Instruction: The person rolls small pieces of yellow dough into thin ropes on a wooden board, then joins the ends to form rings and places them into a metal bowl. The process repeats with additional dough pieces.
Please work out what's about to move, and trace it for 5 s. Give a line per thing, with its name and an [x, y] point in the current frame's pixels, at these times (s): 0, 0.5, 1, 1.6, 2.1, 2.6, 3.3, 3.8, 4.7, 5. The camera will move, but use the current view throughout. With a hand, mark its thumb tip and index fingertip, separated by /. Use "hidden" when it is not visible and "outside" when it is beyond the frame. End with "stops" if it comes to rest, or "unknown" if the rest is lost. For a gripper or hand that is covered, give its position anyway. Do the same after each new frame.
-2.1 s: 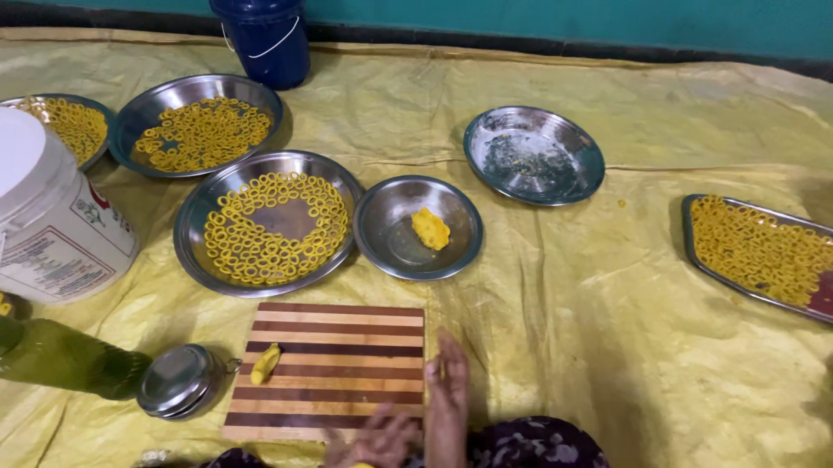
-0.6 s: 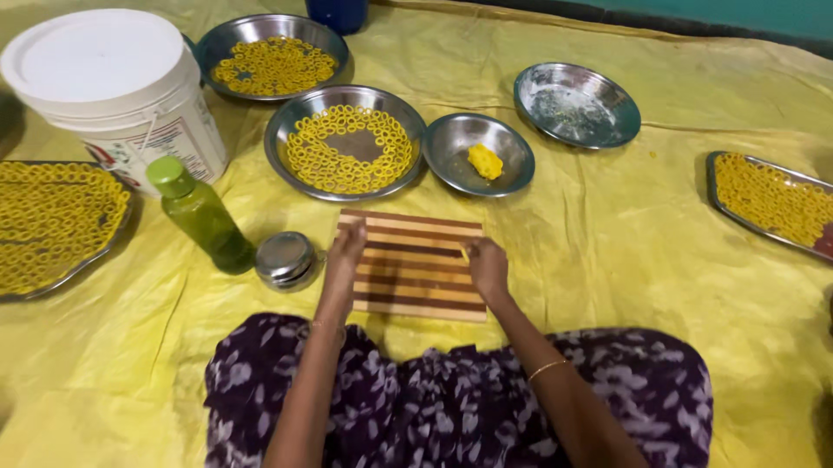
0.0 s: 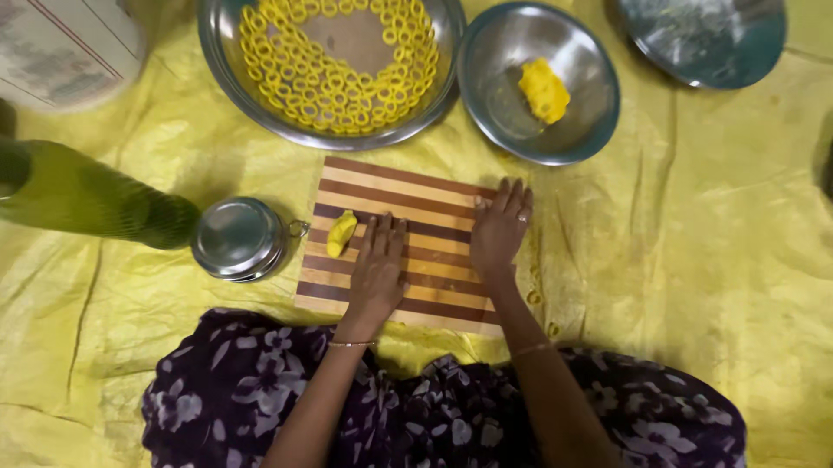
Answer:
thin yellow dough rope: hidden hidden hidden [486, 235] [490, 236] [473, 225] [452, 229] [468, 223] stops
right hand: [478, 199]/[506, 180] [475, 186]/[505, 159] [464, 199]/[500, 174] [492, 178]/[528, 156] [494, 179]/[529, 158] [479, 179]/[514, 157] [461, 206]/[486, 178] [487, 181]/[521, 160] [437, 227]/[470, 199] [480, 182]/[517, 162]

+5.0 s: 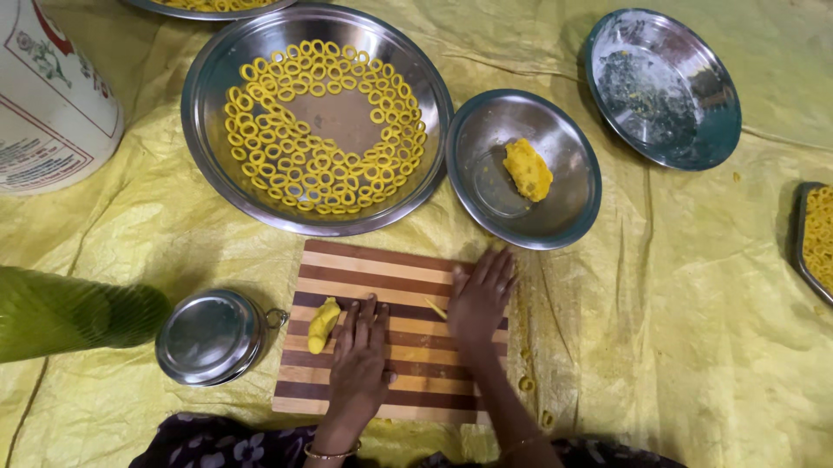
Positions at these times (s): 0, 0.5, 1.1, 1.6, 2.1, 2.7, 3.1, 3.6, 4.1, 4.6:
thin yellow dough rope: [437, 309] [440, 301] [421, 351] [431, 371] [416, 356] [436, 290] [428, 356] [431, 292] [434, 321] [437, 354]
left hand: [385, 372]/[383, 303] [386, 372]/[382, 303] [395, 372]/[385, 305] [379, 367]/[389, 341] [365, 401]/[368, 345] [365, 390]/[369, 336] [376, 378]/[371, 332] [369, 390]/[371, 335] [373, 381]/[369, 333] [377, 377]/[373, 332]
right hand: [456, 268]/[492, 246] [461, 256]/[495, 236] [458, 319]/[484, 295] [477, 414]/[483, 391] [411, 406]/[426, 368] [450, 265]/[482, 241] [393, 356]/[424, 319] [445, 275]/[476, 252] [433, 285]/[464, 260] [413, 346]/[445, 314]

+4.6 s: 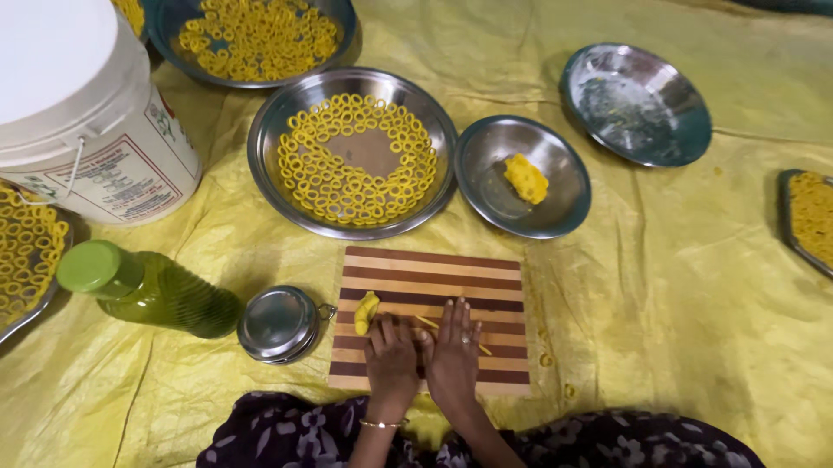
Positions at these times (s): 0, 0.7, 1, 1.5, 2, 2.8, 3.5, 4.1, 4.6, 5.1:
thin yellow dough rope: [453, 334] [442, 348] [466, 392] [473, 393] [467, 392] [477, 390] [495, 405] [488, 349] [498, 354] [490, 350]
left hand: [403, 359]/[398, 319] [404, 368]/[406, 344] [428, 366]/[438, 356] [442, 394]/[449, 394] [437, 381]/[442, 377] [454, 390]/[457, 378] [451, 391]/[456, 381] [441, 378]/[446, 373] [443, 376]/[448, 375] [446, 378]/[449, 379]
right hand: [432, 328]/[457, 300] [463, 351]/[459, 341] [475, 379]/[474, 374] [492, 387]/[488, 378] [476, 394]/[472, 387] [471, 384]/[470, 375] [479, 380]/[474, 374] [482, 349]/[476, 332] [482, 352]/[472, 342] [480, 352]/[469, 344]

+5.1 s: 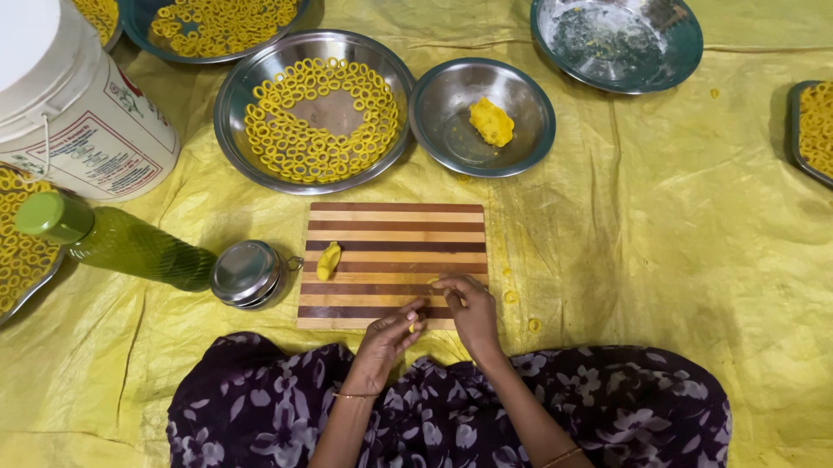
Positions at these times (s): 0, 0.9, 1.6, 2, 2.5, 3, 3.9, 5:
small yellow dough ring: [414, 324] [415, 316] [415, 315] [416, 316] [413, 315] [412, 314] [417, 315] [310, 124]
left hand: [410, 317]/[417, 320] [405, 322]/[409, 312] [408, 318]/[409, 309] [410, 321]/[412, 312] [404, 315]/[410, 315] [402, 315]/[406, 309] [408, 314]/[409, 306] [408, 278]/[406, 273]
right hand: [447, 292]/[435, 286] [423, 313]/[414, 309] [423, 312]/[418, 310] [421, 313]/[417, 310] [418, 315]/[410, 299] [418, 322]/[417, 311] [424, 324]/[420, 310] [321, 129]/[306, 115]

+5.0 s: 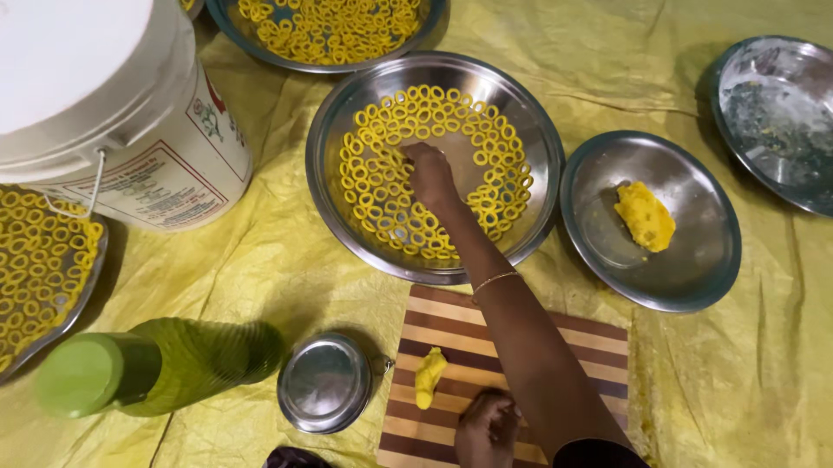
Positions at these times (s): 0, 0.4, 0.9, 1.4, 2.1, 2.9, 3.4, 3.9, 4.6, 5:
oblong yellow dough lump: [429, 377] [429, 377] [450, 377] outside outside [472, 430] [435, 385] stops
thin yellow dough rope: [568, 439] [568, 439] [568, 439] [568, 439] [568, 439] [579, 442] [576, 445] [604, 446] [607, 456] hidden
left hand: [512, 409]/[514, 403] [509, 397]/[510, 392] [448, 389]/[443, 366] outside outside [433, 397]/[454, 356] [491, 411]/[511, 389] [507, 412]/[523, 396] [522, 414]/[520, 389] [521, 418]/[512, 381]
right hand: [419, 170]/[405, 149] [470, 257]/[464, 243] outside outside outside outside/[607, 450] [594, 462]/[595, 443] [622, 460]/[610, 437] [619, 462]/[614, 436] [545, 412]/[572, 374]

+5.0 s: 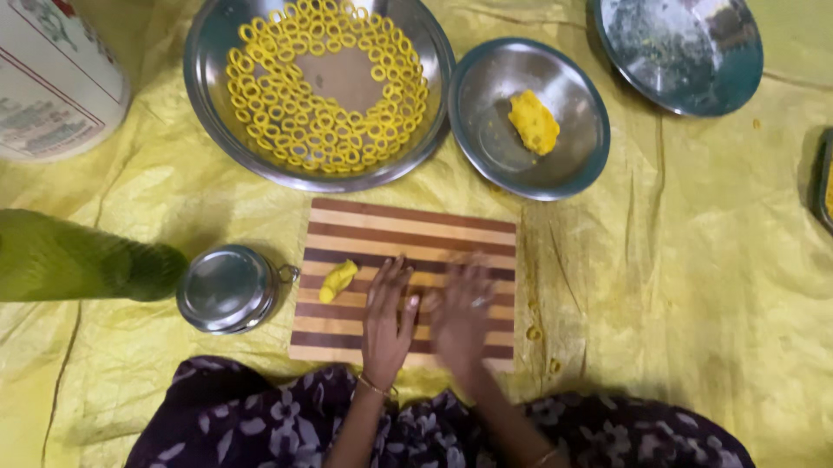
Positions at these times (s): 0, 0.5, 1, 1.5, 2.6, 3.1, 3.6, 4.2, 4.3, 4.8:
right hand: [437, 286]/[460, 251] [434, 270]/[461, 236] [430, 272]/[454, 236] [452, 249]/[478, 221] [423, 278]/[456, 246] [435, 240]/[467, 207] [456, 205]/[486, 178] [461, 201]/[488, 176] [449, 218]/[477, 191] [459, 203]/[489, 179]

